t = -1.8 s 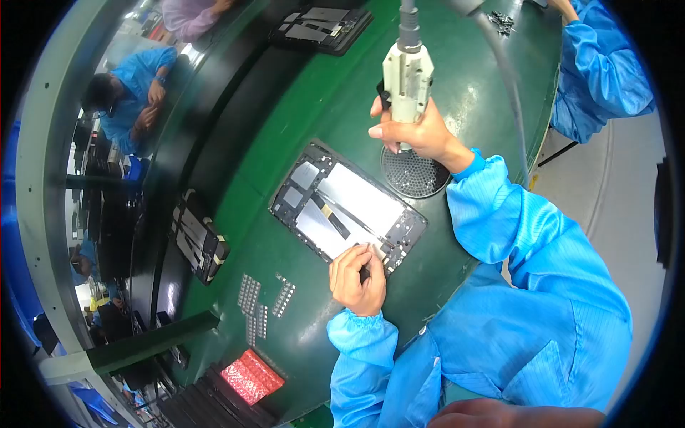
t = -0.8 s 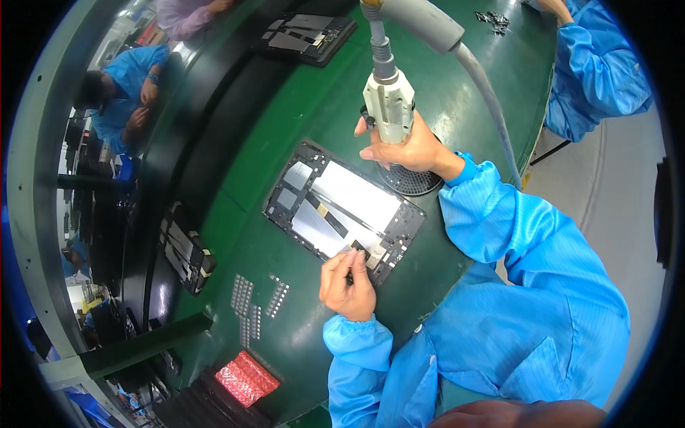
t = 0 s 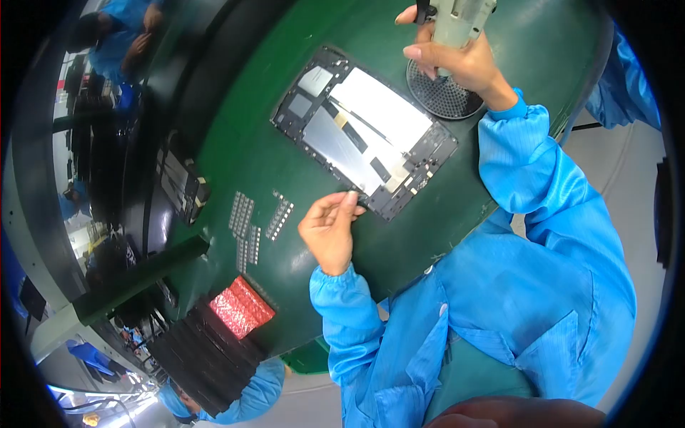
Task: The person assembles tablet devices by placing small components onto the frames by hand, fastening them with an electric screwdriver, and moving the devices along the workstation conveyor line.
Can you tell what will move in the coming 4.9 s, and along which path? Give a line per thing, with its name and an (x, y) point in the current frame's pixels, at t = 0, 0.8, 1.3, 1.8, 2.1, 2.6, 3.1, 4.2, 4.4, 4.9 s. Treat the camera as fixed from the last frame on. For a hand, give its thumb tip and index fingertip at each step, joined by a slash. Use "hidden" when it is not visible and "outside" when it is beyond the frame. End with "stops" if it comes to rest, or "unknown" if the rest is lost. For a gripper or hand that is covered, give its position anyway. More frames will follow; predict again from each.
white electric screwdriver: (458, 21) (462, 27) (355, 85) (325, 123) (324, 123) (340, 123) (469, 2) (436, 13) outside (363, 81)
left hand: (349, 195)/(343, 193) (365, 200)/(356, 189) (389, 194)/(368, 174) (389, 194)/(369, 178) (389, 194)/(368, 175) (391, 193)/(372, 175) (387, 191)/(370, 168) (390, 193)/(370, 170) (402, 202)/(384, 177) (399, 182)/(387, 164)
right hand: (409, 50)/(406, 15) (409, 55)/(405, 19) (313, 171)/(296, 135) (301, 195)/(283, 167) (301, 193)/(283, 166) (313, 188)/(288, 147) (415, 42)/(413, 17) (397, 58)/(390, 30) (402, 48)/(395, 15) (320, 160)/(300, 127)

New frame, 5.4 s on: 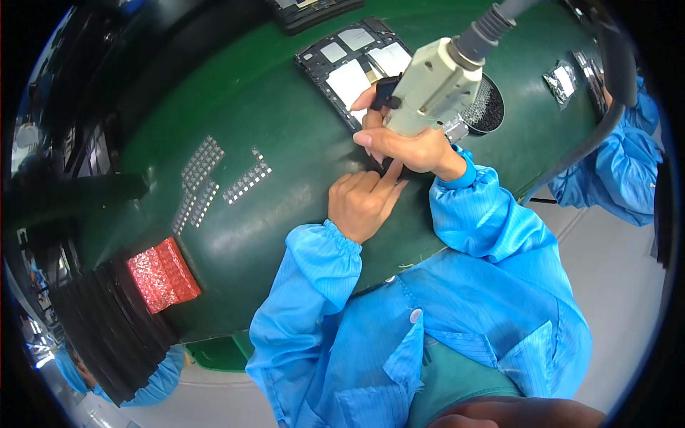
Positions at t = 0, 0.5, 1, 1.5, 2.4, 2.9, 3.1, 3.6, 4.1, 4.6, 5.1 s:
white electric screwdriver: (435, 88) (464, 82) (524, 122) (544, 137) (421, 102) (430, 85) (453, 66) (476, 70) (480, 69) (479, 70) (523, 65)
open black tablet frame: (372, 91) (372, 91) (366, 113) (343, 100) (185, 57) stops
open black tablet frame: (312, 10) (312, 10) (312, 10) (312, 10) (312, 10) outside (416, 60) (416, 123) stops
left hand: (398, 185)/(397, 165) (402, 193)/(402, 182) (380, 207)/(386, 194) (336, 190)/(345, 162) (249, 70)/(250, 34) (282, 59)/(276, 27) (359, 141)/(361, 97) (332, 192)/(326, 172) (269, 163)/(256, 147) (276, 150)/(270, 141) (400, 188)/(401, 191)
right hand: (360, 139)/(353, 109) (378, 125)/(372, 83) (490, 172)/(457, 124) (511, 203)/(489, 174) (418, 144)/(407, 116) (433, 118)/(434, 102) (450, 96)/(448, 74) (442, 87)/(439, 71) (446, 92)/(441, 70) (443, 92)/(441, 79) (472, 70)/(477, 39)

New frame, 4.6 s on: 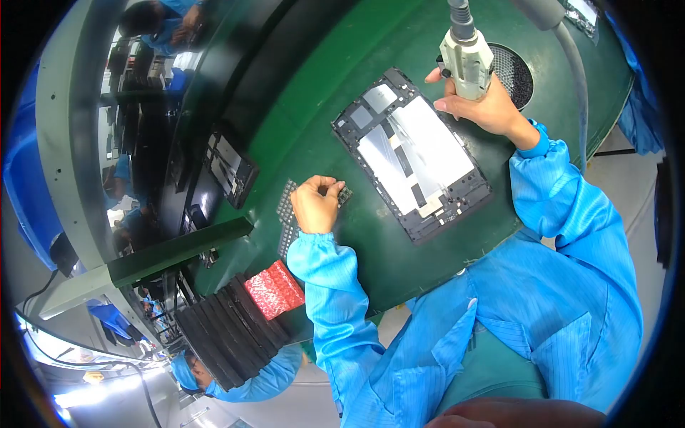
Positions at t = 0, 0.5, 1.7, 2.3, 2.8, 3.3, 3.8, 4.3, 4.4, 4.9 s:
white electric screwdriver: (468, 62) (502, 36) (486, 22) (474, 22) (489, 51) (488, 59) (492, 55) (428, 96) (394, 110) (384, 114)
left hand: (338, 185)/(331, 180) (436, 199)/(434, 204) (438, 181)/(436, 171) (437, 179)/(437, 172) (391, 205)/(383, 201) (402, 194)/(398, 192) (420, 215)/(402, 197) (437, 196)/(408, 170) stops
right hand: (440, 104)/(437, 89) (452, 73)/(444, 36) (449, 60)/(450, 42) (443, 60)/(443, 42) (451, 60)/(455, 26) (453, 68)/(459, 22) (467, 68)/(453, 27) (380, 169)/(368, 126) (356, 177)/(347, 134) (351, 164)/(341, 140)

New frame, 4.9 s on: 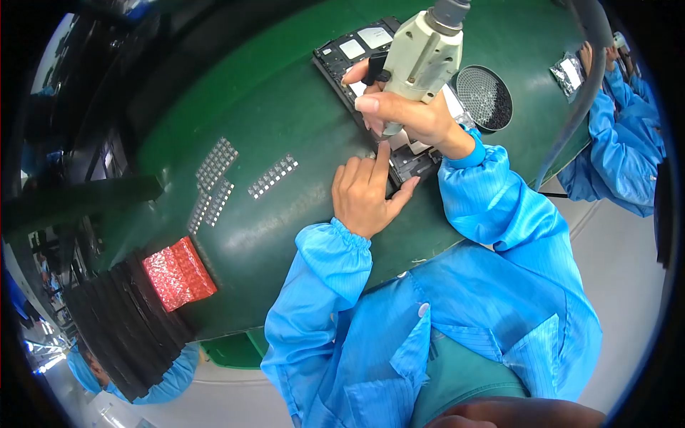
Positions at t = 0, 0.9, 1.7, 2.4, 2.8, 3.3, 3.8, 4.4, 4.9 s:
white electric screwdriver: (421, 62) (502, 42) (521, 33) (515, 32) (541, 40) (456, 74) (444, 78) (443, 92) (433, 107)
left hand: (410, 179)/(384, 145) (407, 179)/(384, 144) (404, 178)/(391, 139) (405, 181)/(400, 150) (408, 185)/(406, 159) stops
right hand: (358, 102)/(346, 77) (434, 60)/(432, 38) (486, 35)/(484, 22) (478, 37)/(478, 26) (491, 39)/(482, 20) (388, 122)/(375, 90) (377, 125)/(366, 97) (375, 144)/(364, 114) (373, 152)/(367, 116)

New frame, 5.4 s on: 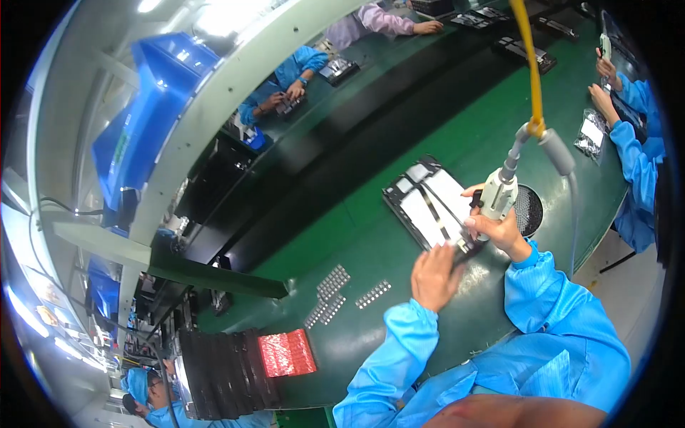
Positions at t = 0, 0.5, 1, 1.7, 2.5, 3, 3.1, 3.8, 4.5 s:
white electric screwdriver: (497, 198) (482, 209) (482, 203) (482, 210) (498, 197) (507, 191) (509, 190) (520, 181) (531, 171)
open black tablet frame: (433, 209) (372, 172) (354, 189) stops
left hand: (458, 264)/(449, 244) (404, 208)/(389, 193) (386, 362)/(371, 321) (376, 359)/(352, 303) (438, 358)/(397, 293) (459, 351)/(434, 274) (464, 351)/(442, 273) (502, 319)/(492, 258) (539, 294)/(519, 220)
right hand: (464, 221)/(466, 193) (459, 238)/(459, 213) (450, 229)/(453, 207) (448, 236)/(449, 219) (465, 227)/(465, 211) (474, 220)/(474, 204) (475, 220)/(475, 203) (487, 211)/(486, 195) (502, 202)/(499, 186)

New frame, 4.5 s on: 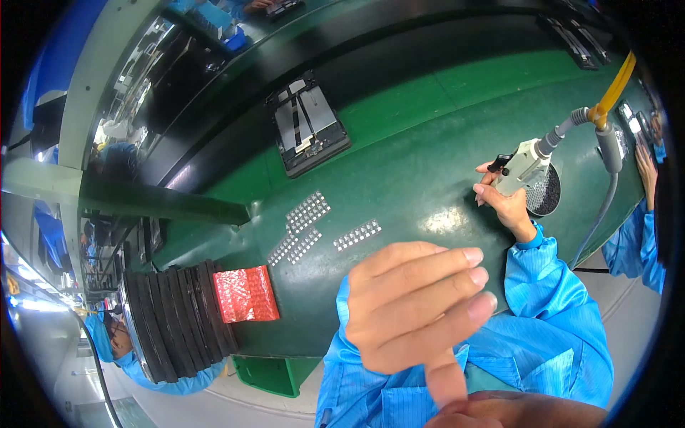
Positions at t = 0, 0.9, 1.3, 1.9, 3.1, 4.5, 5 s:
white electric screwdriver: (522, 167) (534, 160) (540, 158) (550, 154) hidden (552, 149) (558, 146)
left hand: (459, 400)/(483, 299) (535, 346)/(534, 257) (559, 255)/(550, 230) (588, 244)/(578, 218) (595, 289)/(575, 206) (589, 382)/(602, 362) (600, 322)/(590, 268)
right hand: (476, 187)/(479, 168) (493, 179)/(494, 161) unknown

